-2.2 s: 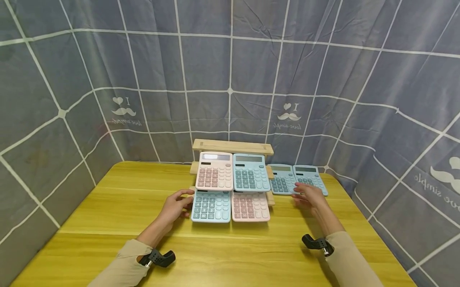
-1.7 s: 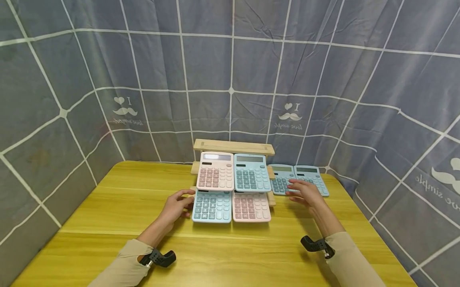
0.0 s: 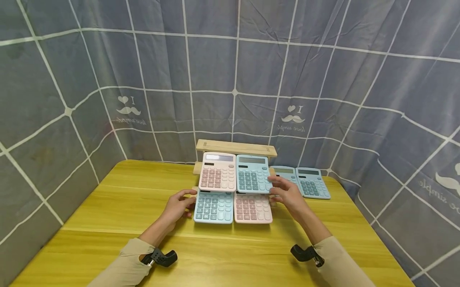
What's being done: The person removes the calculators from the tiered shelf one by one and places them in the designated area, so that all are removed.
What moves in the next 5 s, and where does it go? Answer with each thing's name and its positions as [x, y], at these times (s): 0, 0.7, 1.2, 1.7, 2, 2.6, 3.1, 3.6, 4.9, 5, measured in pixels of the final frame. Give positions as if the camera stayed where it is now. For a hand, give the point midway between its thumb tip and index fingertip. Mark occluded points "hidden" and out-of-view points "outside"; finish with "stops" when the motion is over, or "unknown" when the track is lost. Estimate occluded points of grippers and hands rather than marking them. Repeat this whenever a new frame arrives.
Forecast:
light blue calculator: [254, 174] [254, 174] [254, 174] [255, 174] [257, 174] [268, 175] [280, 176] [291, 181] [317, 192] [319, 193]
right hand: [267, 184] [266, 186] [266, 186] [268, 186] [270, 186] [282, 186] [292, 188] [304, 192] [333, 204] [334, 205]

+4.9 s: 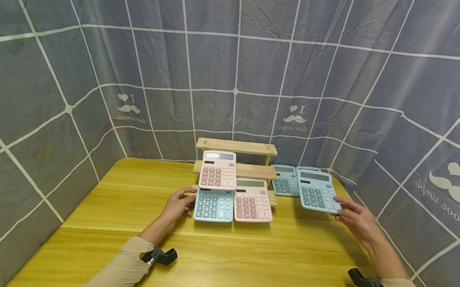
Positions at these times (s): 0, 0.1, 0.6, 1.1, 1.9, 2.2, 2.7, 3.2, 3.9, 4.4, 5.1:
light blue calculator: [318, 191] [319, 192] [322, 197] [326, 202] [328, 207] stops
right hand: [334, 204] [335, 205] [339, 209] [343, 214] [344, 221] [343, 221] [342, 218] [339, 218] [337, 218] [338, 219] [338, 213]

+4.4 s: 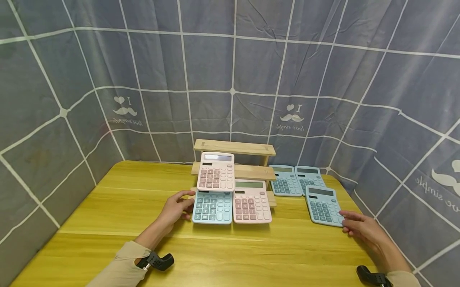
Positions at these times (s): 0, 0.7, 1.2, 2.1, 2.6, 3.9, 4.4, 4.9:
right hand: [337, 218] [337, 212] [323, 203] [324, 200] [338, 200] [336, 200] [334, 210] [331, 214]

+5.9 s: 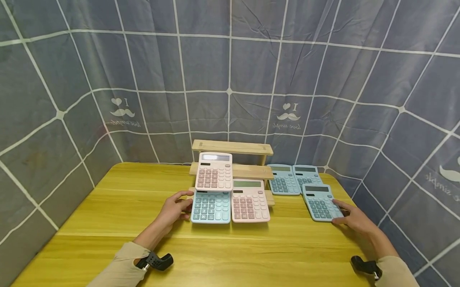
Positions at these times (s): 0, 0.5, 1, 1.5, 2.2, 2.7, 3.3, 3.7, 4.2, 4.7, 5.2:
right hand: [331, 211] [330, 204] [320, 197] [307, 191] [289, 186] [276, 185] [264, 182] [255, 179] [244, 178] [233, 179] [226, 180]

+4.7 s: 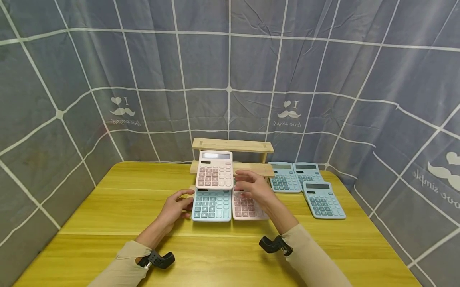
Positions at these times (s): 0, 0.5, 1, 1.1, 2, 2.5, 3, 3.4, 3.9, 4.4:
pink calculator: [215, 170] [215, 170] [215, 170] [215, 170] [216, 170] [219, 170] [227, 171] [235, 172] [243, 174] [255, 177]
right hand: [233, 177] [226, 179] [225, 180] [225, 180] [226, 179] [230, 180] [239, 181] [246, 182] [255, 184] [268, 188]

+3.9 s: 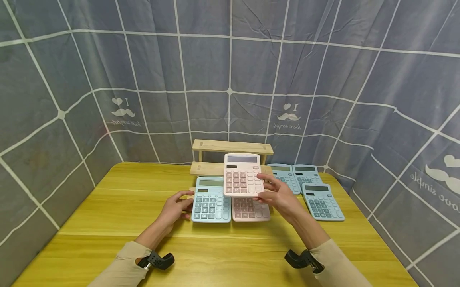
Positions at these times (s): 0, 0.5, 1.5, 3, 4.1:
pink calculator: [243, 175] [255, 178] [276, 185] [300, 198] [297, 205]
right hand: [255, 185] [268, 190] [290, 196] [313, 207] [312, 212]

